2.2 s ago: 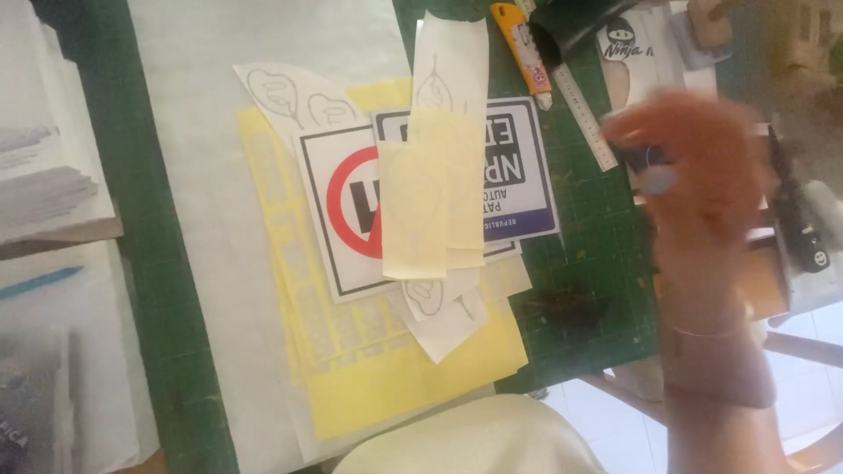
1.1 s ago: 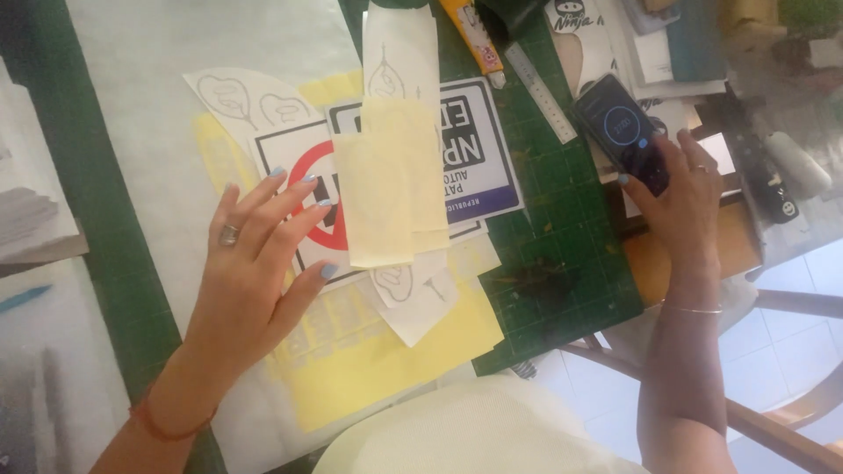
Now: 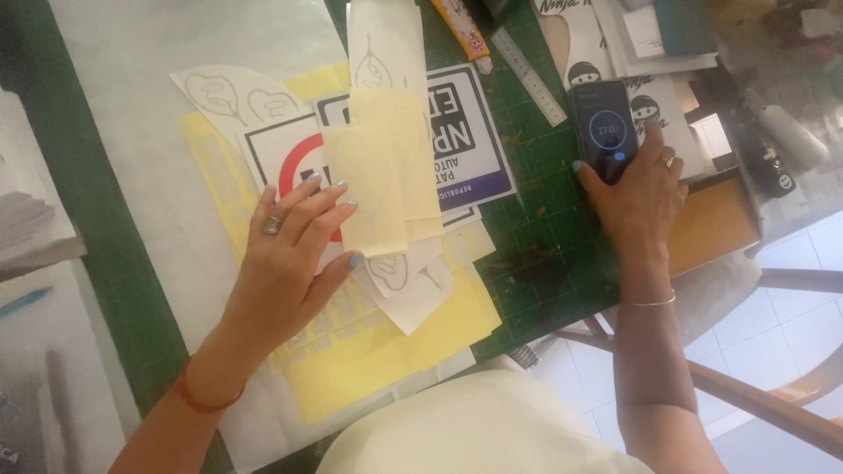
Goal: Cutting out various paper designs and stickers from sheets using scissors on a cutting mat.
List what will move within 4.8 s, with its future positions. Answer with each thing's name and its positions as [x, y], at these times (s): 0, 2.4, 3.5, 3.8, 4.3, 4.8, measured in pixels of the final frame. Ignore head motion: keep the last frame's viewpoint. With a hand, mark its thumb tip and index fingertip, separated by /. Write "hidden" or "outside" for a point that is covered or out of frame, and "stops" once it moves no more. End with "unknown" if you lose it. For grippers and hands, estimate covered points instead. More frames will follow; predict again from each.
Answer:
black smartphone: [606, 132] [616, 150] stops
red-handled scissors: hidden hidden hidden [124, 340] [196, 296] [199, 287]
right hand: [582, 166]/[648, 125] [422, 168]/[413, 152] [416, 173]/[401, 162] [417, 184]/[400, 166] [437, 189]/[425, 165] [444, 184]/[432, 162]

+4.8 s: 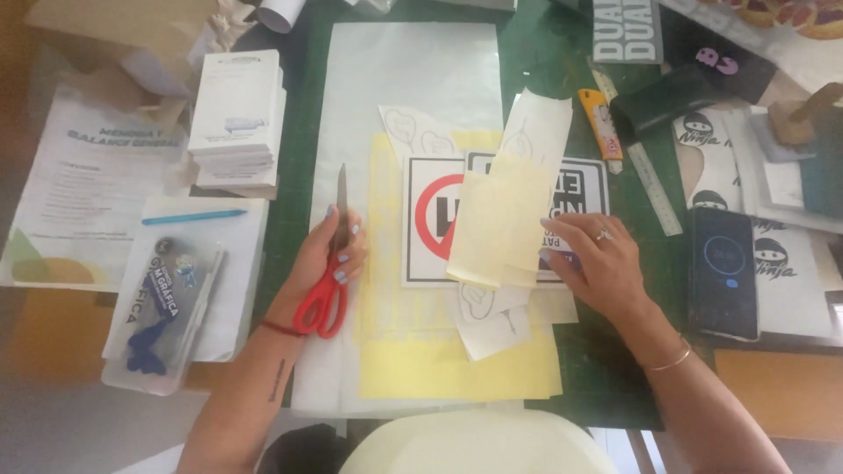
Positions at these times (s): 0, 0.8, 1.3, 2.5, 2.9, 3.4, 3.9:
red-handled scissors: [333, 258] [439, 266] [475, 273] [541, 209] [543, 199] [587, 199] [568, 195]
left hand: [331, 208]/[356, 232] [425, 213]/[439, 214] [464, 225]/[481, 232] [453, 231]/[447, 193] [454, 234]/[456, 209] stops
right hand: [548, 252]/[544, 230] [523, 278]/[500, 272] [501, 331]/[468, 300] [535, 259]/[544, 219] [533, 253]/[543, 214] [561, 241]/[558, 202] [551, 253]/[553, 214]

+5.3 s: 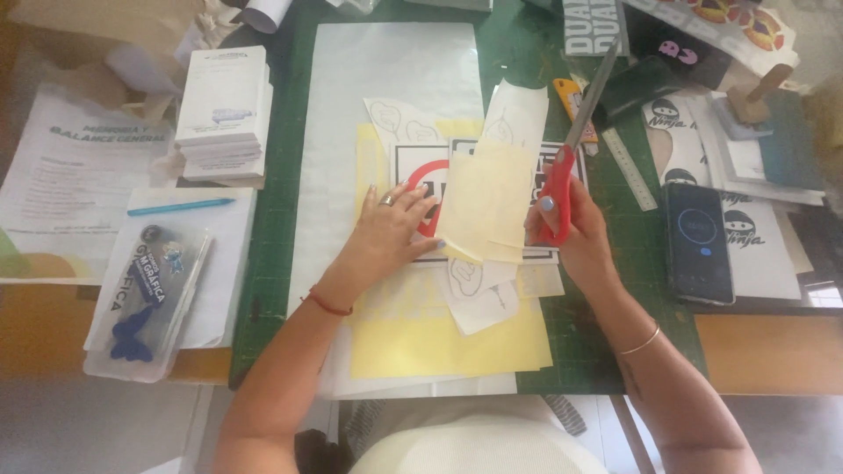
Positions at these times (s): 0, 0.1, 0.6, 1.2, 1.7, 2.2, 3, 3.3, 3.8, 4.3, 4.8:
red-handled scissors: [568, 154] [566, 154] [565, 153] [562, 153] [559, 154] [559, 154] [557, 154] [552, 155] [561, 155] [578, 153] [534, 173]
small pale yellow sticker sheet with outline drawing: [468, 208] [468, 208] [468, 208] [467, 201] [465, 200] [463, 197] [450, 191] [431, 177] [433, 173] [468, 191] [471, 228]
left hand: [437, 242]/[437, 202] [437, 238]/[437, 205] [435, 224]/[439, 203] [439, 237]/[451, 218] [444, 244]/[449, 236] [443, 226]/[441, 227] [419, 182]/[424, 172] [395, 174]/[398, 156] [394, 175]/[385, 142] [416, 194]/[416, 161] [429, 251]/[433, 249]
right hand: [544, 200]/[540, 172] [544, 199]/[539, 172] [542, 199]/[538, 172] [540, 201]/[536, 175] [540, 202]/[534, 176] [539, 202]/[533, 175] [539, 203]/[533, 178] [536, 205]/[530, 179] [539, 200]/[537, 173] [545, 194]/[557, 161] [520, 218]/[528, 177]

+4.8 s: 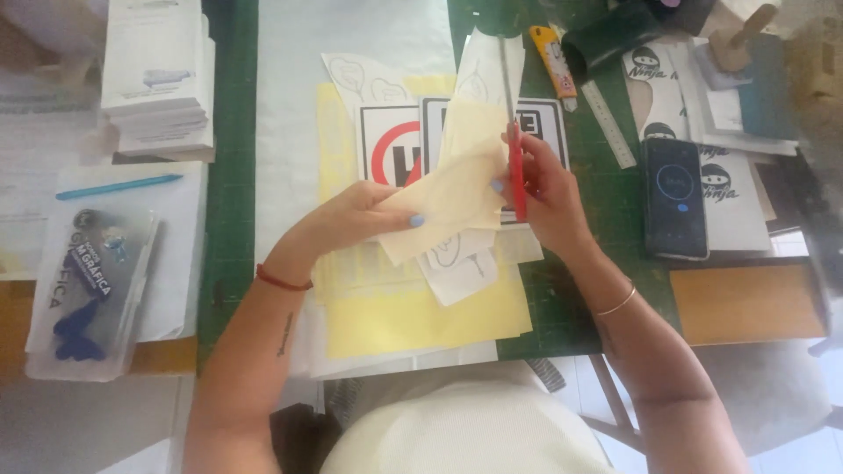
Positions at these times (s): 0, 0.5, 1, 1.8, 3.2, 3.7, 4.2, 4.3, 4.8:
black smartphone: [674, 198] [674, 198] [674, 198] [674, 198] [461, 105] [460, 105] [470, 107] [470, 107] [630, 161]
red-handled scissors: [514, 132] [509, 150] [498, 163] stops
small pale yellow sticker sheet with outline drawing: [441, 207] [417, 145] [460, 142] [458, 195] [342, 172] [306, 162] [323, 164] [326, 167] [319, 169]
left hand: [405, 222]/[410, 219] [392, 175]/[403, 177] [436, 190]/[447, 188] [415, 246]/[425, 243] [324, 233]/[335, 246] [299, 225]/[316, 233] [312, 227]/[329, 235] [316, 228]/[334, 230] [307, 227]/[328, 217]
right hand: [499, 181]/[507, 136] [527, 190]/[520, 148] [492, 184]/[475, 169] [602, 98]/[569, 87] [469, 165]/[526, 77] [461, 168]/[525, 89] [469, 175]/[527, 109] [470, 175]/[528, 108] [606, 206]/[688, 158]

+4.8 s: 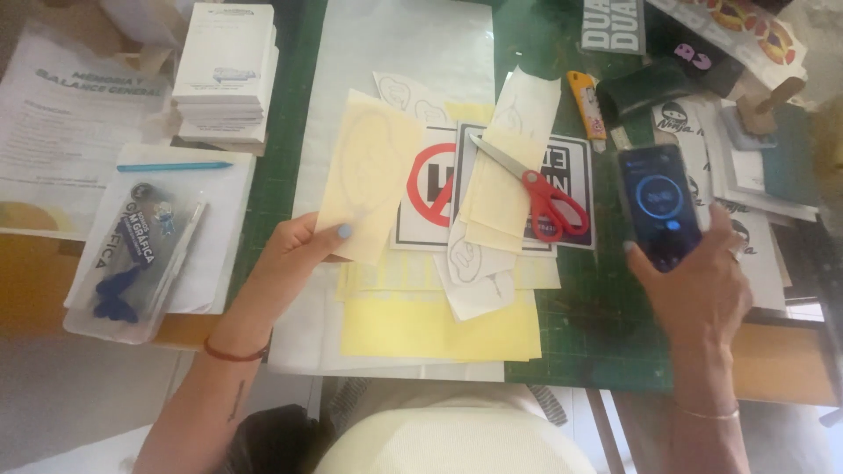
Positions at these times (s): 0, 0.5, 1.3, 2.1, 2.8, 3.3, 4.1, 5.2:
black smartphone: [660, 207] [723, 253] [729, 263] stops
small pale yellow sticker sheet with outline drawing: [369, 176] [391, 163] [482, 192] [426, 164] [412, 166] [412, 174] [418, 184] [406, 186]
left hand: [350, 228]/[368, 222] [378, 217]/[391, 198] [443, 229]/[454, 234] [426, 176]/[431, 168] [409, 169]/[415, 165] [406, 173]/[411, 169] [412, 185]/[422, 176] [403, 178]/[411, 172]
right hand: [631, 248]/[715, 212] [698, 287]/[786, 268] [507, 140]/[529, 168] [567, 207]/[562, 196] [557, 220]/[553, 198] [563, 219]/[560, 194] [557, 237]/[563, 212] [542, 246]/[535, 210]

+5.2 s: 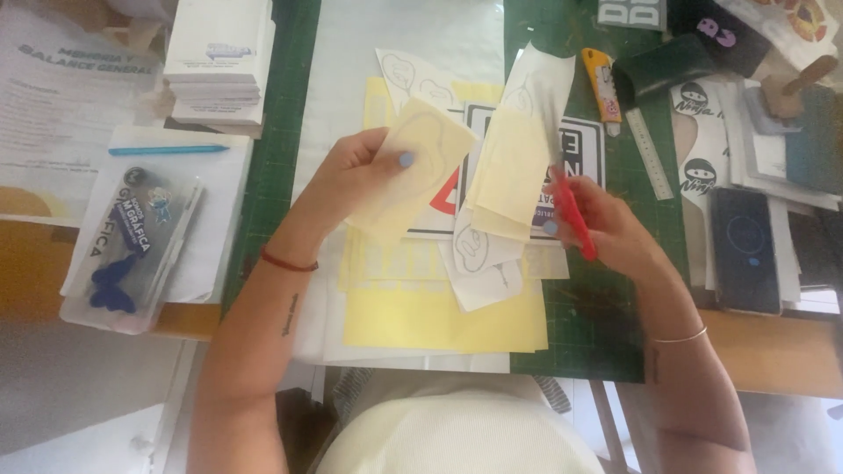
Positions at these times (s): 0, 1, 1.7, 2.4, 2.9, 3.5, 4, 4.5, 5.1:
red-handled scissors: [558, 178] [524, 205] [526, 202] [517, 215] [514, 217] [518, 226] [524, 219] [534, 219] [514, 231]
small pale yellow sticker sheet with outline drawing: [411, 169] [434, 196] [432, 195] [420, 217] [417, 218] [414, 226] [409, 219] [393, 181] [406, 215]
left hand: [408, 161]/[416, 155] [438, 187]/[449, 177] [437, 186]/[449, 176] [433, 171]/[438, 185] [433, 170]/[436, 185] [435, 176]/[445, 185] [431, 168]/[442, 175] [391, 132]/[399, 145] [418, 164]/[417, 183]
right hand: [552, 233]/[545, 196] [532, 256]/[527, 229] [537, 249]/[535, 231] [529, 256]/[525, 238] [526, 260]/[520, 241] [530, 269]/[520, 245] [530, 263]/[519, 237] [546, 265]/[531, 250] [528, 275]/[514, 256]

